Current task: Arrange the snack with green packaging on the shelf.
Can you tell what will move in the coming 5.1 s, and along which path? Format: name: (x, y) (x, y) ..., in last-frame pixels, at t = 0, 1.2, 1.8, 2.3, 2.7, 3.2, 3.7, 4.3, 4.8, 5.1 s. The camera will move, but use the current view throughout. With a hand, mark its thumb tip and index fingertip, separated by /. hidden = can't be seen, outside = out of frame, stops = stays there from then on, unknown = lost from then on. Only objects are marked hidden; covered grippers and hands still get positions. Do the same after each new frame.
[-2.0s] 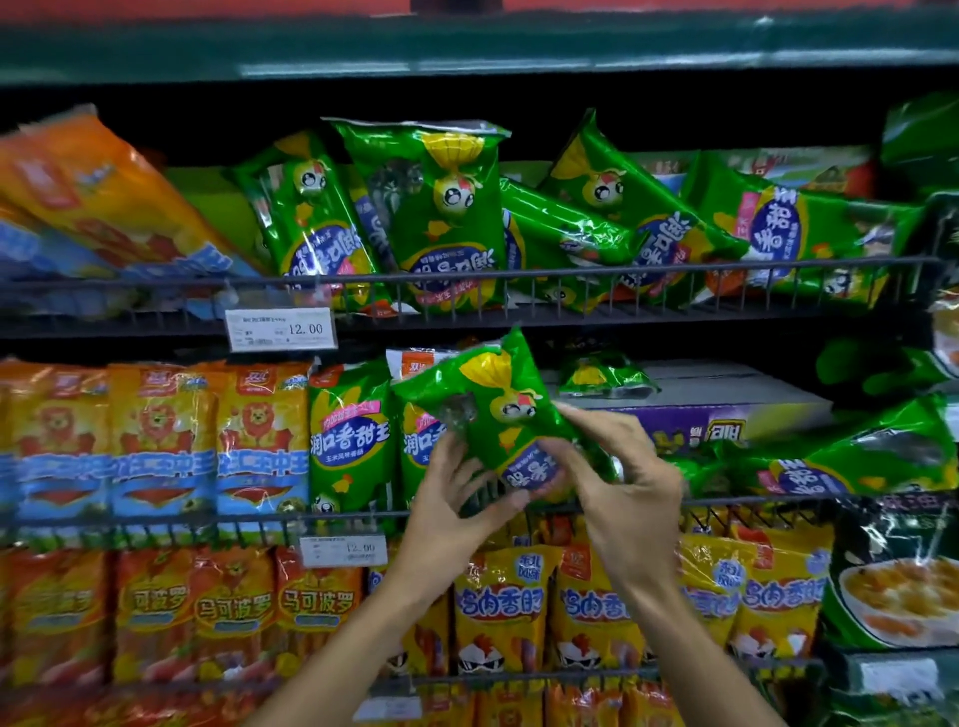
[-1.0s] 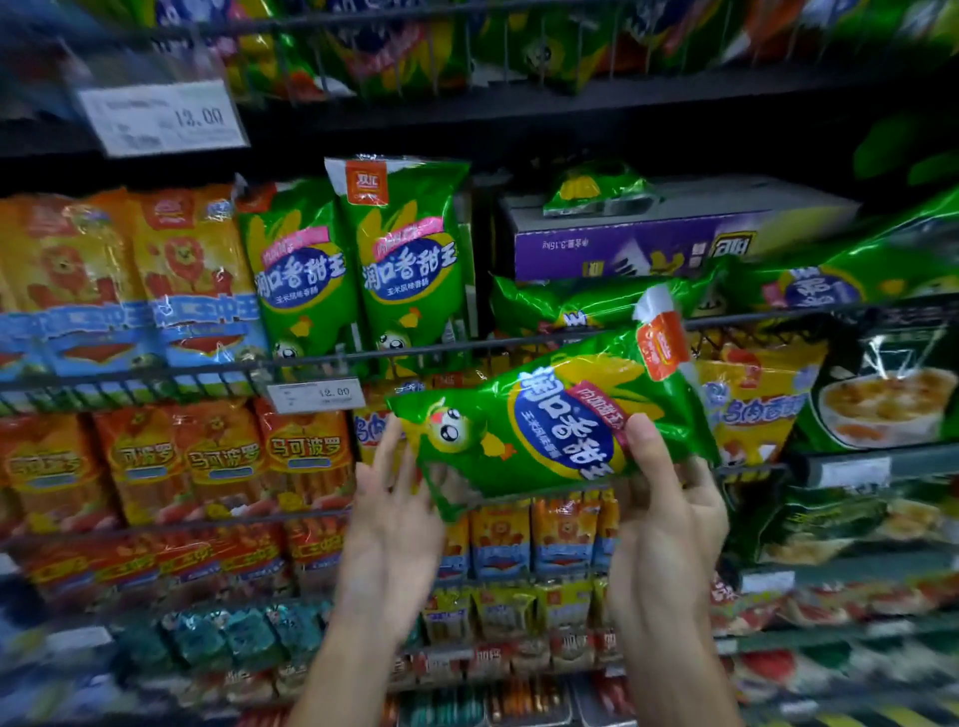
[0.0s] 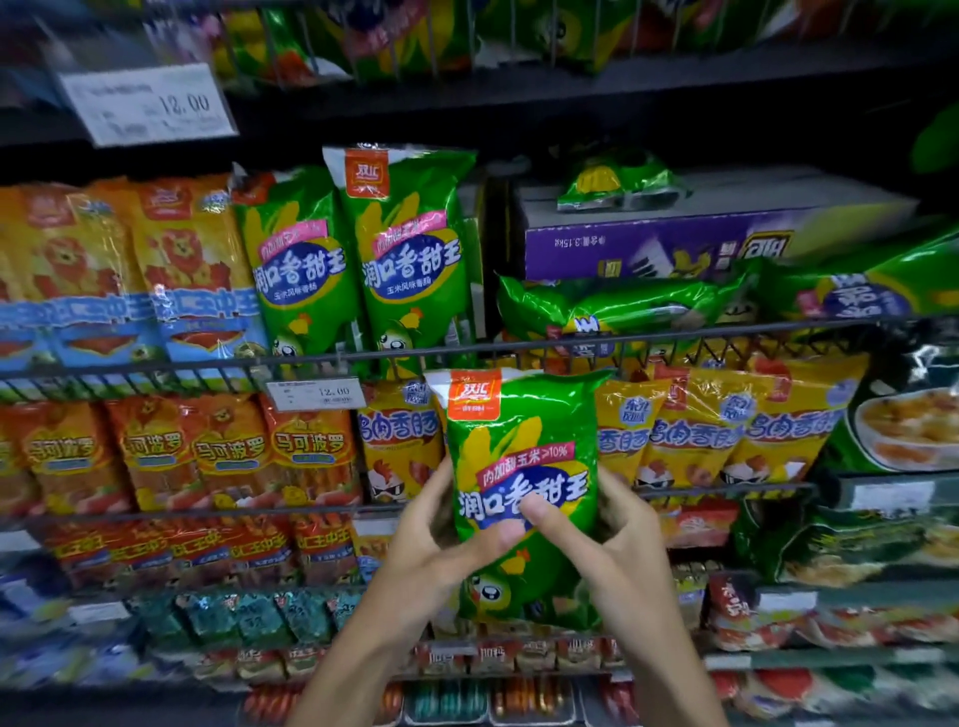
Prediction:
green corn sausage bag: (521, 495) (489, 210) (559, 248) (557, 248) (555, 253) (536, 254) (543, 256) (538, 233) (535, 235) (536, 248)
green corn sausage bag: (622, 307) (674, 233) (719, 227) (707, 236) stops
left hand: (519, 534)/(477, 444) (500, 232)/(464, 196) (568, 265)/(537, 220) (559, 272)/(514, 222) (430, 315)/(445, 272) (441, 332)/(438, 256) (445, 331)/(439, 255) (467, 364)/(486, 334) (470, 360)/(488, 331) (468, 364)/(479, 333)
right hand: (524, 495)/(531, 452) (705, 217)/(738, 200) (767, 233)/(816, 197) (560, 265)/(592, 236) (558, 268)/(587, 279) (527, 264)/(574, 299) (535, 265)/(565, 287) (535, 237)/(584, 288) (529, 233)/(569, 284) (532, 251)/(566, 298)

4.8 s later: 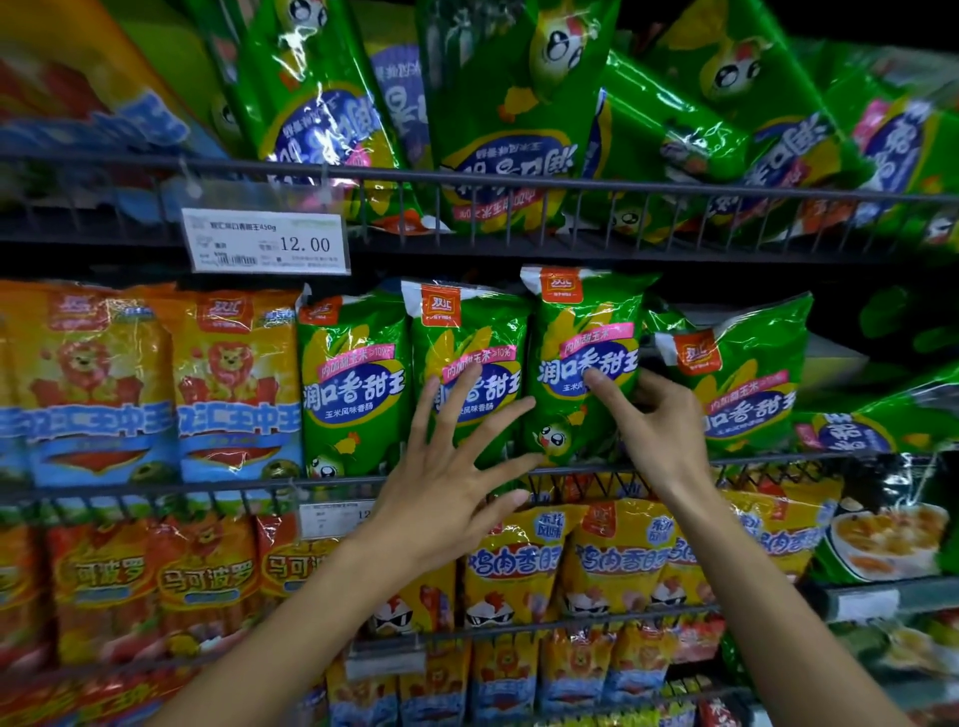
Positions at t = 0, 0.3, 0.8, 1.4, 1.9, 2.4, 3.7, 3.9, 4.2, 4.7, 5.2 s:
green corn sausage bag: (740, 387) (740, 387) (740, 387) (740, 387) (740, 387) (734, 382) (738, 365) (698, 387) (690, 382) stops
left hand: (525, 486)/(535, 454) (523, 490)/(526, 455) (496, 451)/(497, 377) (539, 442)/(540, 369) (608, 437)/(622, 390) (614, 439)/(622, 379) (602, 440)/(604, 373) (602, 439)/(604, 374) (601, 439)/(604, 371) (604, 439)/(604, 369) (609, 441)/(606, 370)
right hand: (593, 371)/(618, 415) (592, 386)/(618, 428) (590, 399)/(616, 430) (566, 454)/(595, 380) (790, 439)/(812, 391) (764, 416)/(758, 366) (736, 400)/(736, 395) (702, 423)/(700, 385) (706, 415)/(690, 397) (741, 411)/(780, 351) (665, 432)/(694, 349)

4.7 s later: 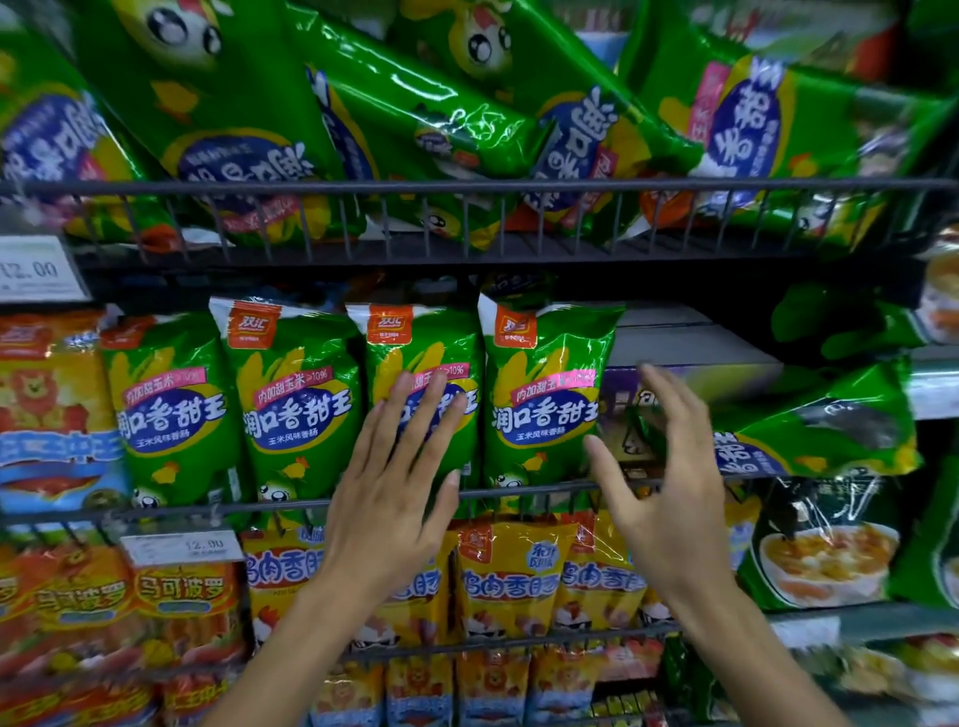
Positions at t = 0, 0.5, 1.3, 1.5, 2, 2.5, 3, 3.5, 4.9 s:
green corn sausage bag: (802, 427) (802, 427) (795, 428) (775, 429) (760, 375) (728, 505) (780, 563) (734, 617) (774, 371)
left hand: (454, 464)/(450, 388) (458, 466)/(451, 389) (770, 454)/(751, 372) (772, 459)/(755, 379) (772, 428)/(750, 367) (802, 536)/(705, 503) (638, 595)/(567, 536) (767, 701)/(695, 597) (690, 451)/(676, 356)
right hand: (587, 437)/(640, 366) (511, 458)/(542, 365) (892, 509)/(928, 472) (892, 508)/(937, 459) (890, 508)/(942, 440) (857, 597)/(756, 531) (950, 593)/(832, 558) (810, 578)/(769, 551) (745, 424)/(765, 380)

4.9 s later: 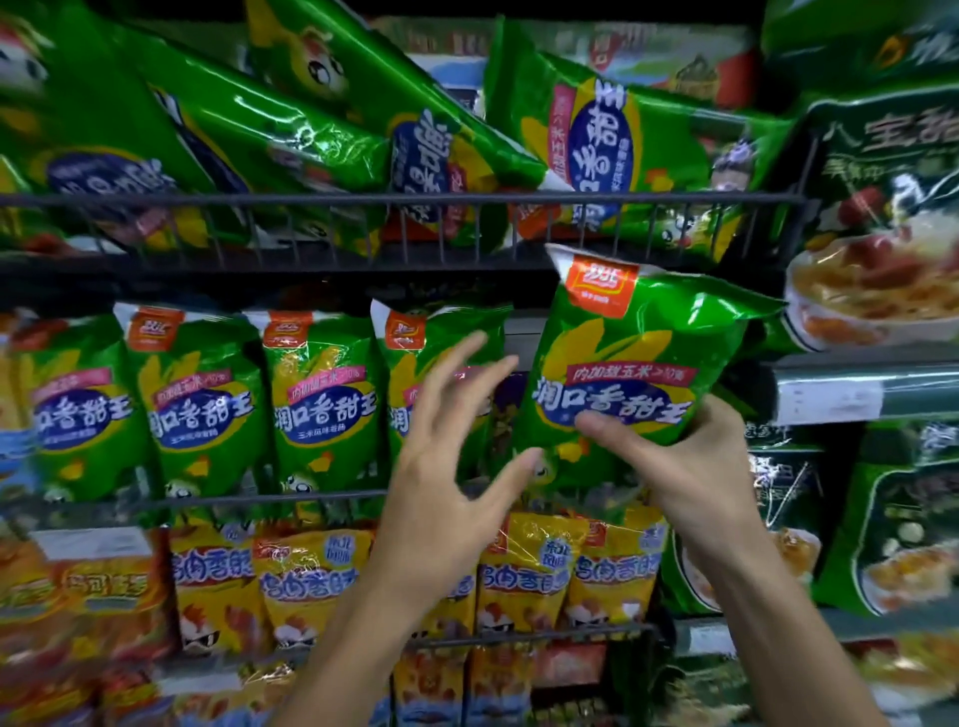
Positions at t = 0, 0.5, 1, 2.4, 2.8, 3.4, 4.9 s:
green corn sausage bag: (626, 375) (630, 341) (555, 413) (563, 397) stops
green corn sausage bag: (629, 154) (629, 154) (629, 154) (629, 154) (629, 154) (629, 154) (610, 145)
left hand: (543, 451)/(524, 359) (463, 457)/(464, 389) (463, 459)/(462, 388) (495, 447)/(481, 370) (500, 454)/(495, 379) (479, 475)/(478, 402) (483, 201)/(499, 106)
right hand: (580, 424)/(605, 383) (588, 375)/(606, 356) (572, 412)/(574, 422) (518, 427)/(547, 347) (515, 446)/(546, 362) (551, 464)/(557, 395) (620, 146)/(624, 74)

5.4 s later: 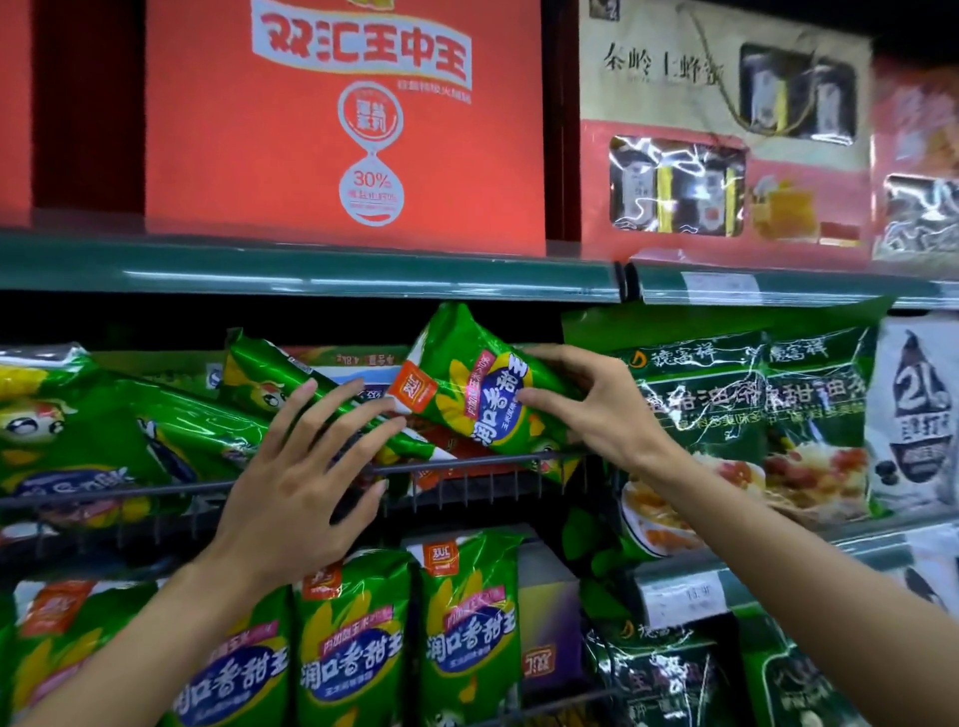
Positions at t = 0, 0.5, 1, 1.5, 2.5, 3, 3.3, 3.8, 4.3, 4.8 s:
green corn sausage bag: (487, 394) (495, 396) (555, 332) (559, 356) (541, 386) (549, 390) (546, 392) (548, 394) (549, 395) (544, 386)
left hand: (384, 477)/(394, 407) (384, 469)/(394, 411) (522, 394)/(514, 330) (520, 406)/(518, 371) (514, 379)/(488, 414) (545, 405)/(540, 360) (546, 416)/(547, 349) (522, 432)/(533, 379) (511, 456)/(518, 404) (248, 470)/(264, 423)
right hand: (523, 393)/(523, 349) (539, 416)/(552, 362) (576, 358)/(599, 316) (595, 388)/(589, 363) (589, 410)/(594, 370) (564, 424)/(564, 370) (556, 420)/(561, 357) (602, 442)/(589, 399) (583, 449)/(584, 400) (359, 447)/(365, 368)

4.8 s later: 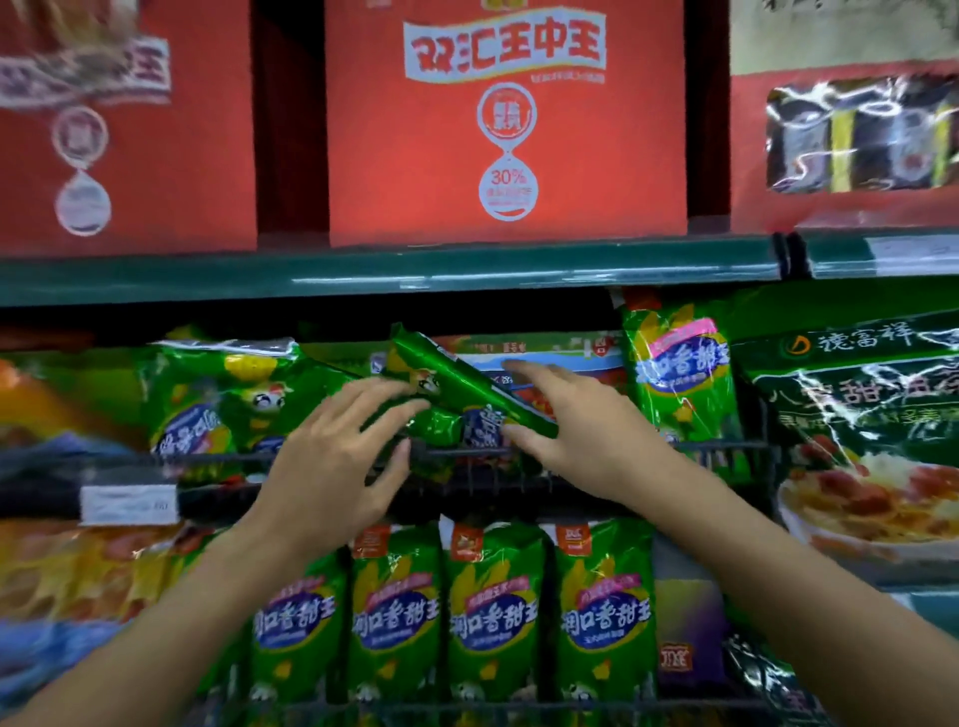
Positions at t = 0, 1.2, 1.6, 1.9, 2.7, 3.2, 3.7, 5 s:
green corn sausage bag: (472, 397) (588, 299) (572, 334) (568, 369) (561, 380) (560, 384) (567, 386) (580, 379)
left hand: (413, 441)/(422, 402) (553, 347)/(532, 293) (561, 371)/(543, 327) (560, 399)/(550, 379) (549, 389)/(503, 384) (556, 387)/(508, 383) (564, 404)/(516, 355) (620, 444)/(626, 386)
right hand: (502, 426)/(504, 354) (664, 341)/(724, 232) (625, 376)/(623, 352) (618, 405)/(622, 381) (619, 446)/(618, 394) (626, 452)/(618, 402) (686, 430)/(686, 374) (682, 431)/(689, 378)

